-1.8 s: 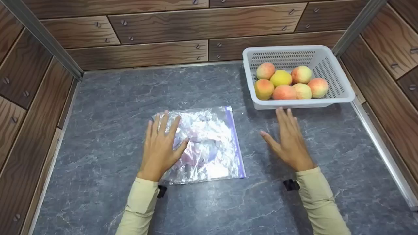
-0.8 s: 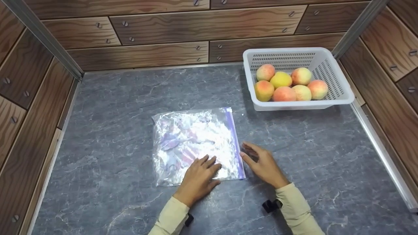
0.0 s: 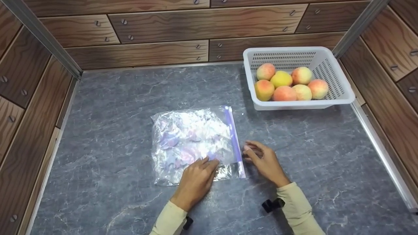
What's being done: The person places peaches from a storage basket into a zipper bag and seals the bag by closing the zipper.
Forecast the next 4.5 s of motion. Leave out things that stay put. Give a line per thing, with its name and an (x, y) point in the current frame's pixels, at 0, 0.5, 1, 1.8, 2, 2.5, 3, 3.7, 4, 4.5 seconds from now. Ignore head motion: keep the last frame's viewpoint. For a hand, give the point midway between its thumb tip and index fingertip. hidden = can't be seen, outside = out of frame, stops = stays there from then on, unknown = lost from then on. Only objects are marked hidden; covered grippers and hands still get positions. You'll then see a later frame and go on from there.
clear bag with purple zipper: (197, 146) (198, 146) (200, 148) (201, 148) (200, 148) (198, 150) (198, 149) (197, 152) (198, 152) (205, 160)
left hand: (224, 167) (224, 165) (228, 178) (238, 144) (238, 140) (236, 141) (235, 143) (230, 148) (220, 146) (199, 147)
right hand: (250, 148) (247, 144) (242, 143) (241, 141) (242, 140) (238, 139) (236, 140) (236, 142) (239, 143) (249, 142)

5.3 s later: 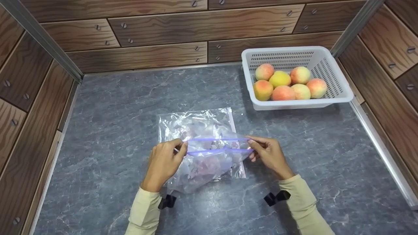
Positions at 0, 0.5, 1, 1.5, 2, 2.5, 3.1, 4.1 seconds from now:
clear bag with purple zipper: (204, 160) (204, 154) (199, 151) (198, 152) (197, 151) (196, 151) (196, 150) (197, 148)
pink-orange peach: (283, 93) (283, 93) (283, 93) (283, 93) (280, 93) (283, 88) (271, 85) (225, 137)
left hand: (193, 151) (211, 146) (217, 143) (217, 144) (216, 144) (215, 144) (215, 144) (217, 142)
right hand: (252, 142) (248, 142) (272, 104) (282, 88) (281, 98) (286, 90) (277, 86) (231, 136)

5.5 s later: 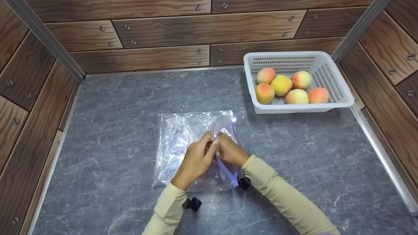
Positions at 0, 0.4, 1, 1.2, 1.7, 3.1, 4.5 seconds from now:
yellow peach with red blush: (265, 93) (265, 93) (265, 93) (265, 93) (265, 93) (267, 87) (229, 143)

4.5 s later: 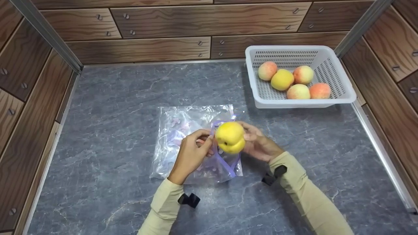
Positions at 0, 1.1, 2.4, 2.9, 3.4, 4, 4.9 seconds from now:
yellow peach with red blush: (230, 137) (214, 158) hidden (200, 166) stops
right hand: (242, 133) (222, 151) unknown

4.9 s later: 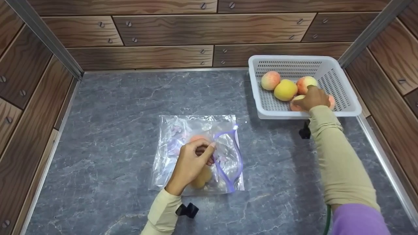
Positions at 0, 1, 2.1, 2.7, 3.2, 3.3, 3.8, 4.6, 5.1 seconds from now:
cream and pink peach: (300, 103) (307, 96) (250, 132) (226, 158) (219, 165) (218, 166) (217, 176) stops
right hand: (303, 102) (309, 97) (260, 128) (234, 154) (227, 160) (229, 161) (228, 170) (221, 169) (245, 149)

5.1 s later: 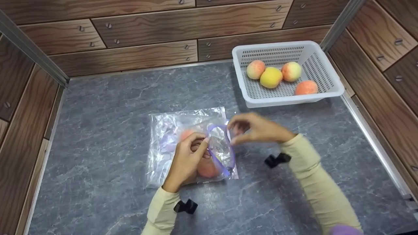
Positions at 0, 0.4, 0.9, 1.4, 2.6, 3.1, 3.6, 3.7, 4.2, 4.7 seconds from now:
yellow peach: (271, 78) (271, 78) (269, 77) (270, 81) (275, 74) (237, 127) (225, 143) (222, 143) (216, 139) (211, 137)
right hand: (234, 138) (272, 80) (275, 79) (272, 85) (282, 74) (249, 127) (235, 144) (232, 144) (226, 140) (222, 142)

